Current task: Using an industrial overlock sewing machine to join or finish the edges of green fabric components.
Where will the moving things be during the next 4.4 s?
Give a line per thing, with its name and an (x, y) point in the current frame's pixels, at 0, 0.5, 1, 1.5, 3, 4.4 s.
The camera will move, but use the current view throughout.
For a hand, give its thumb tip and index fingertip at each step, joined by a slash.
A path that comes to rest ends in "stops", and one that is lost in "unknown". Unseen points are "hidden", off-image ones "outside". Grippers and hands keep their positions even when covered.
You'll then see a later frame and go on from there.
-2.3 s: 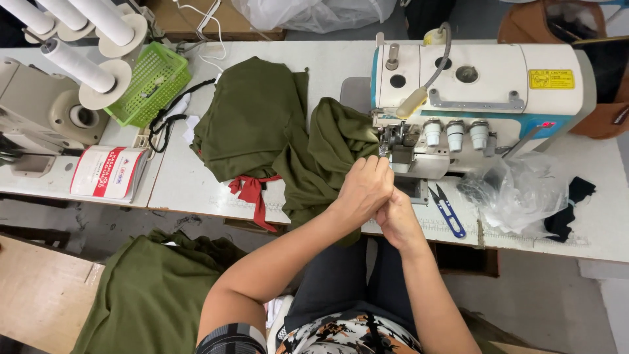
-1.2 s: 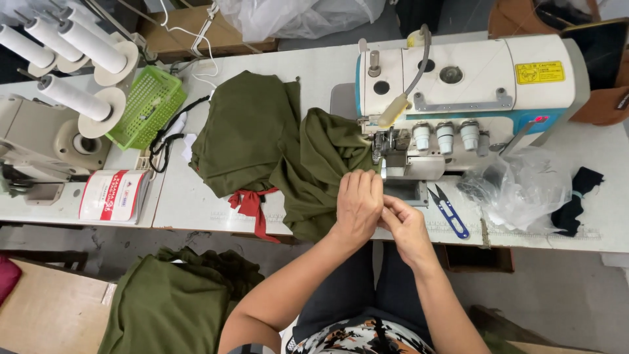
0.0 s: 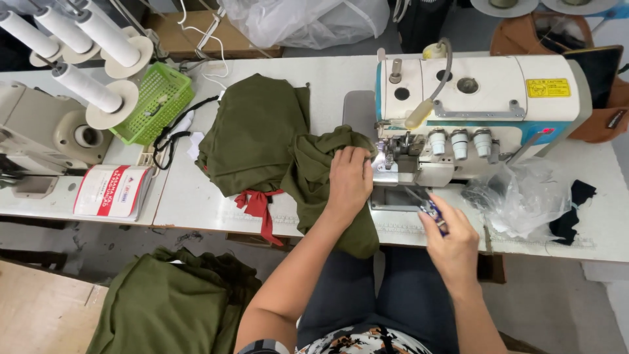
olive green garment: (322, 185) (331, 195) (318, 205) (323, 199) (283, 184) (290, 182)
blue thread snips: (429, 208) (394, 174) (466, 212) stops
left hand: (366, 162)/(367, 158) (352, 179)/(344, 168) (346, 251)/(352, 255) (318, 254)/(317, 254) (304, 215)/(308, 197) (296, 191)/(307, 190)
right hand: (422, 212)/(431, 197) (399, 191)/(401, 180) (385, 208)/(381, 205) (339, 217)/(342, 213) (361, 201)/(356, 194) (364, 191)/(356, 182)

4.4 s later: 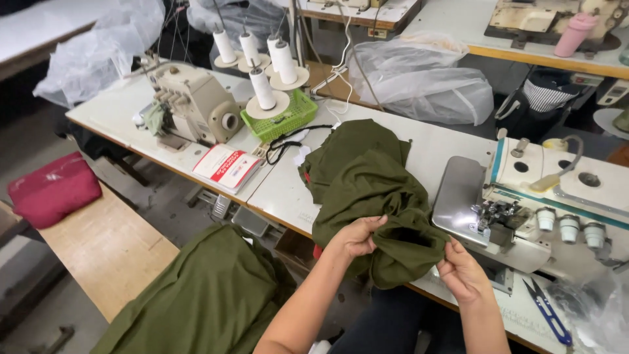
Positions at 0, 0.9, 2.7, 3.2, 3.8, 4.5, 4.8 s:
olive green garment: (375, 211) (397, 215) (375, 210) (371, 214) stops
small green fabric cuff: hidden hidden hidden outside outside (490, 339) (486, 311)
left hand: (386, 218)/(395, 222) (390, 241)/(404, 234) (430, 254)/(433, 253) outside outside (477, 316)/(487, 326) (485, 311)/(500, 306)
right hand: (447, 244)/(441, 233) (479, 238)/(477, 222) outside outside outside outside outside

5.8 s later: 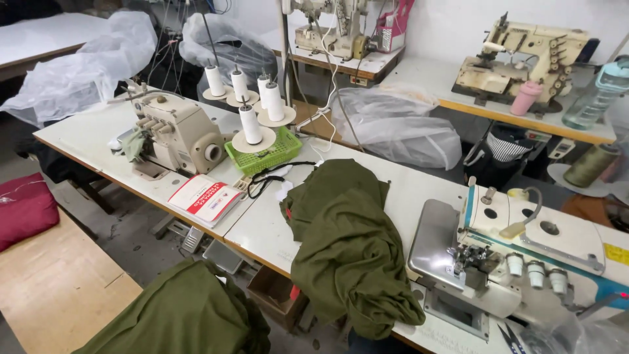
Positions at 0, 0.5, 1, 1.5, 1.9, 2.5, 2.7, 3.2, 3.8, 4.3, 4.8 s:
small green fabric cuff: hidden hidden (443, 350) (422, 337) (420, 327) outside outside (450, 342) (456, 352) (427, 351) (451, 343)

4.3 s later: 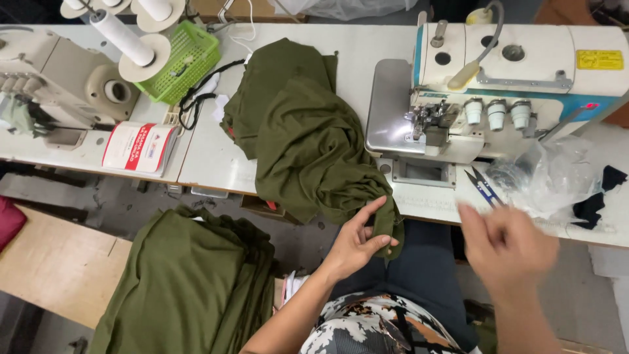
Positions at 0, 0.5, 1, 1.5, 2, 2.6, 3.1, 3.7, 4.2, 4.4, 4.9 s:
small green fabric cuff: (387, 228) (405, 218) (383, 227) (420, 258) (417, 252) (398, 220) (393, 224) (378, 235) (358, 227) (368, 204) (377, 199)
left hand: (389, 234)/(384, 196) (403, 233)/(402, 189) (363, 230)/(368, 202) (422, 238)/(417, 243) (423, 249)/(424, 240) (387, 223)/(380, 219) (381, 211)/(377, 211) (370, 225)/(373, 214) (353, 214)/(354, 214) (362, 181)/(360, 182) (366, 186)/(362, 187)

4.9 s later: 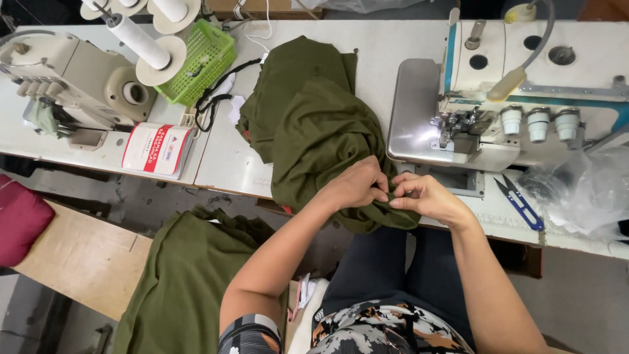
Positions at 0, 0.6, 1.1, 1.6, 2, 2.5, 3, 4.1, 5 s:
olive green garment: (329, 152) (330, 153) (335, 152) (334, 147) (333, 148) (335, 145) (336, 145) (334, 152) (343, 157)
small green fabric cuff: (398, 210) (399, 206) (421, 177) (429, 165) (431, 164) (449, 162) (450, 164) (424, 186) (431, 169)
left hand: (386, 196)/(382, 197) (393, 197)/(395, 195) (417, 167)/(421, 167) (418, 157)/(424, 154) (421, 158)/(429, 150) (434, 152)/(448, 151) (440, 158)/(446, 155) (422, 173)/(427, 171) (430, 138)/(430, 137)
right hand: (390, 205)/(395, 204) (398, 198)/(401, 196) (434, 169)/(434, 170) (436, 162)/(433, 166) (440, 162)/(437, 166) (459, 161)/(454, 165) (456, 159)/(454, 164) (435, 174)/(439, 186) (441, 169)/(441, 173)

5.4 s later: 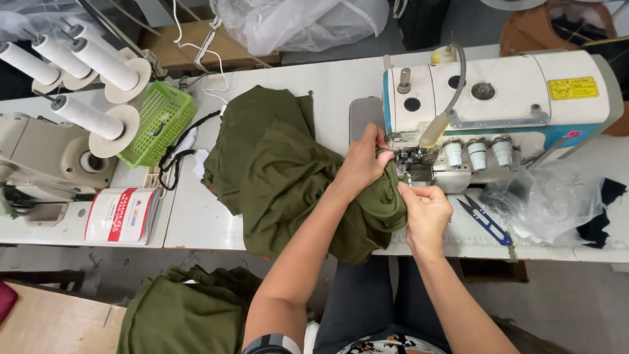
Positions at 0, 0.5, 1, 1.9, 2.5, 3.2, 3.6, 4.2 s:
olive green garment: (310, 195) (310, 192) (309, 193) (309, 206) (311, 210) (306, 211) (302, 211) (317, 207)
small green fabric cuff: (391, 187) (398, 195) (392, 187) (389, 190) (390, 201) (383, 189) (374, 188) (398, 203)
left hand: (392, 154)/(381, 144) (390, 173)/(391, 174) (382, 184)/(395, 186) (362, 219)/(369, 209) (391, 219)/(392, 214) (360, 182)/(365, 174) (359, 173)/(348, 170) (394, 213)/(400, 213)
right hand: (399, 183)/(408, 190) (405, 193)/(408, 191) (404, 190)/(407, 190) (409, 216)/(403, 210) (399, 240)/(393, 248) (396, 210)/(394, 198) (393, 200)/(394, 192) (416, 236)/(417, 237)

